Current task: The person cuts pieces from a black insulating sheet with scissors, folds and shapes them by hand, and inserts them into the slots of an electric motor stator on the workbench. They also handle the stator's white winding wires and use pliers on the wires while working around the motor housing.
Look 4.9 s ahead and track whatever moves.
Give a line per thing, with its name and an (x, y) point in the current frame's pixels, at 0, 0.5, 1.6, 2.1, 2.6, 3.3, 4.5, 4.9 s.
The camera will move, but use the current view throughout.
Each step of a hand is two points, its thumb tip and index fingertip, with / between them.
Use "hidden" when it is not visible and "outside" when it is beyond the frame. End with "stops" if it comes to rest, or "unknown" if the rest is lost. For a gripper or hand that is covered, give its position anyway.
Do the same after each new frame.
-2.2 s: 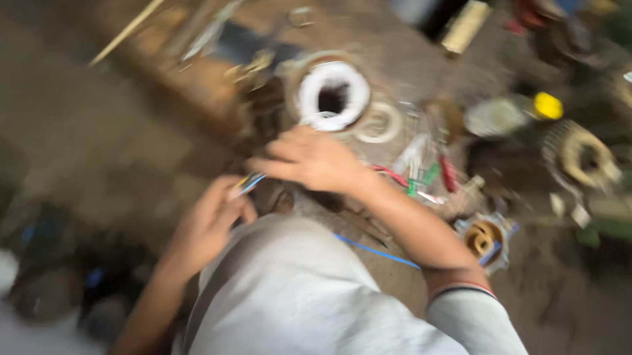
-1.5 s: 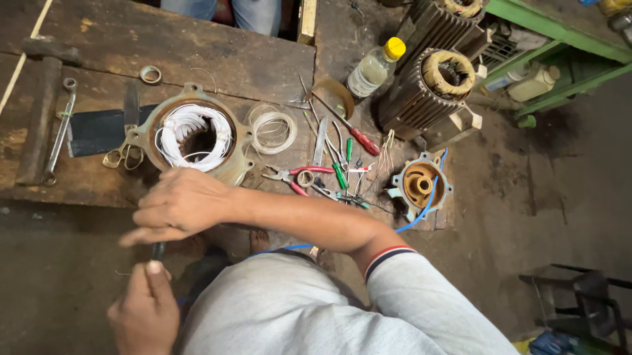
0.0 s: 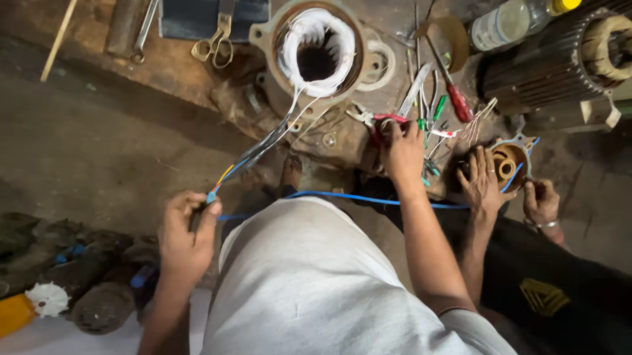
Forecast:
black electrical tape roll: (389, 127) (329, 153) (220, 223) (207, 196) (207, 196) (212, 186) (228, 177) (245, 190)
blue cable with spliced lead wires: (237, 166) (243, 169) (242, 175) (244, 179) (247, 173) (271, 155) (269, 153) (259, 165)
left hand: (215, 207)/(201, 197) (222, 210)/(222, 204) (226, 203)/(222, 198) (225, 205)/(226, 200) (230, 204)/(219, 200) (231, 190)/(232, 191) (237, 198)/(233, 186) (233, 181)/(230, 182)
right hand: (378, 135)/(387, 118) (343, 159)/(333, 148) (251, 236)/(250, 217) (242, 191)/(242, 154) (256, 191)/(254, 166) (263, 183)/(252, 173) (272, 177)/(261, 174) (263, 191)/(266, 184)

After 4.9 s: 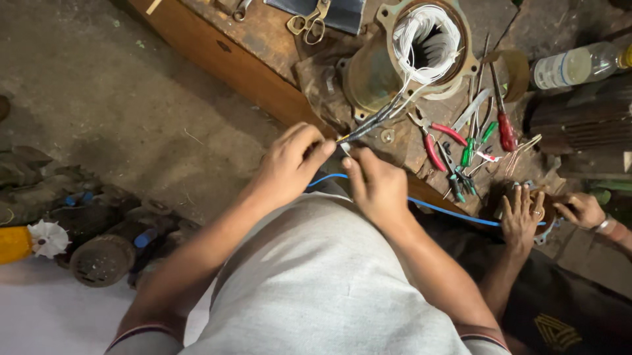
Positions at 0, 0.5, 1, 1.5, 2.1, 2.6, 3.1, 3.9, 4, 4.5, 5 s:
black electrical tape roll: (347, 150) (340, 127) (330, 103) (331, 108) (344, 108) (343, 99) (354, 137) (344, 94) (346, 102) (357, 130) (360, 134)
blue cable with spliced lead wires: (357, 132) (357, 129) (359, 119) (359, 116) (371, 118) (357, 119) (348, 117) (358, 115) (360, 117) (352, 111) (359, 115)
left hand: (332, 140)/(321, 143) (339, 127)/(331, 143) (342, 117)/(331, 127) (342, 113)/(332, 133) (358, 124)/(343, 115) (353, 109)/(325, 105) (341, 122)/(344, 108) (357, 113)/(334, 98) (358, 125)/(348, 100) (341, 120)/(343, 108) (340, 128)/(343, 111)
right hand: (348, 159)/(349, 155) (346, 155)/(346, 147) (376, 130)/(368, 127) (353, 142)/(347, 132) (378, 105)/(376, 90) (365, 128)/(361, 108) (363, 123)/(356, 107) (362, 121)/(360, 109) (362, 121)/(360, 106) (372, 131)/(367, 108) (382, 141)/(387, 132)

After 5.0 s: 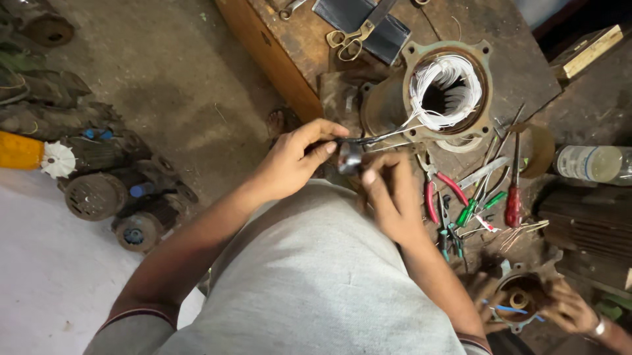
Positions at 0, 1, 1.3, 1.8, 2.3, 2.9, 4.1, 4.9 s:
black electrical tape roll: (350, 158) (369, 155) (360, 113) (377, 160) (372, 124) (373, 139) (370, 130) (367, 114)
blue cable with spliced lead wires: (357, 141) (383, 136) (375, 138) (373, 132) (358, 133) (387, 141) (386, 131) (378, 139)
left hand: (334, 147)/(344, 132) (347, 149)/(345, 137) (361, 133)/(353, 129) (356, 141)/(360, 127) (365, 146)/(354, 128) (357, 148)/(355, 139) (358, 144)/(350, 130) (376, 133)/(362, 124)
right hand: (368, 171)/(376, 165) (400, 150)/(381, 156) (385, 149)/(377, 142) (401, 149)/(386, 163) (384, 141)/(389, 123) (394, 134)/(393, 116) (425, 135)/(410, 121) (387, 142)/(385, 128)

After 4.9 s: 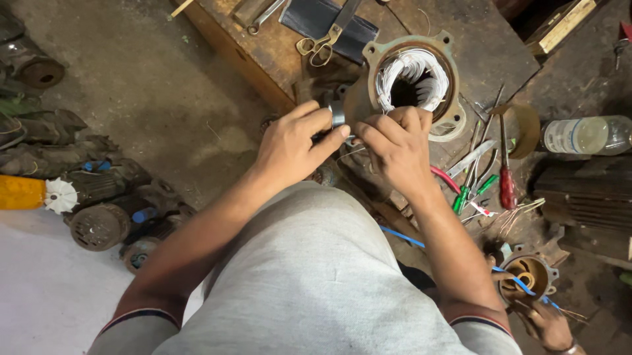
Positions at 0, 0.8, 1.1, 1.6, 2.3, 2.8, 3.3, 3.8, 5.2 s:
black electrical tape roll: (336, 114) (342, 151) (340, 149) (341, 117) (354, 109) (364, 103) (370, 142) hidden (374, 96)
blue cable with spliced lead wires: (351, 137) (344, 133) (328, 141) (357, 134) (356, 127) (339, 120) (356, 129) (367, 139) (354, 125)
left hand: (347, 132)/(333, 125) (331, 135)/(336, 126) (333, 161)/(334, 133) (347, 132)/(342, 134) (355, 115)/(338, 126) (354, 125)/(346, 116) (355, 121)/(347, 112) (368, 117)/(345, 126) (354, 122)/(368, 107)
right hand: (361, 139)/(356, 126) (350, 159)/(354, 125) (343, 135)/(361, 130) (343, 150)/(339, 143) (364, 143)/(364, 132) (394, 117)/(372, 107) (396, 126)/(383, 143) (359, 145)/(360, 136) (392, 109)/(374, 102)

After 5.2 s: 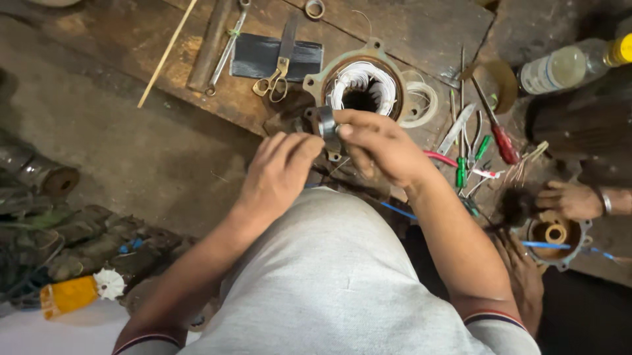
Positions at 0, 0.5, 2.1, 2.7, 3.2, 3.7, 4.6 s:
black electrical tape roll: (327, 123) (334, 146) outside (348, 192) (327, 211) (336, 225) (259, 224)
blue cable with spliced lead wires: (325, 147) (317, 137) (318, 127) (314, 156) (314, 156) (303, 168) (286, 194)
left hand: (316, 156)/(322, 139) (320, 144)/(319, 138) (321, 143)/(322, 141) (333, 196)/(326, 175) (313, 207)/(308, 200) (290, 171)/(294, 184) (257, 223)/(252, 218)
right hand: (347, 131)/(330, 127) (355, 168)/(335, 123) (374, 345)/(357, 339) (353, 209)/(350, 202) (327, 232)/(336, 219) (341, 239)/(337, 237) (271, 252)/(265, 229)

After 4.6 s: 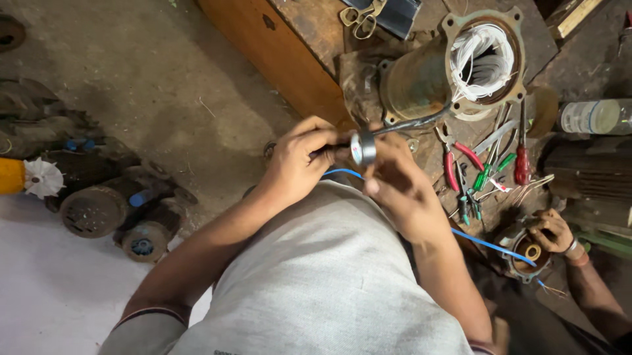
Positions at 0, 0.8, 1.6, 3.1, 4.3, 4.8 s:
black electrical tape roll: (362, 147) (356, 126) hidden (379, 121) (375, 117) (386, 123)
blue cable with spliced lead wires: (385, 129) (387, 135) (377, 140) (359, 137) (384, 132) (369, 133)
left hand: (342, 148)/(340, 141) (359, 135)/(347, 150) (364, 133)/(352, 157) (364, 146)/(353, 137) (370, 137)/(361, 136) (369, 140)/(371, 127)
right hand: (366, 180)/(366, 155) (389, 147)/(400, 140) (366, 161)/(378, 157) (413, 153)/(415, 143) (404, 148)/(413, 140) (415, 147)/(423, 139)

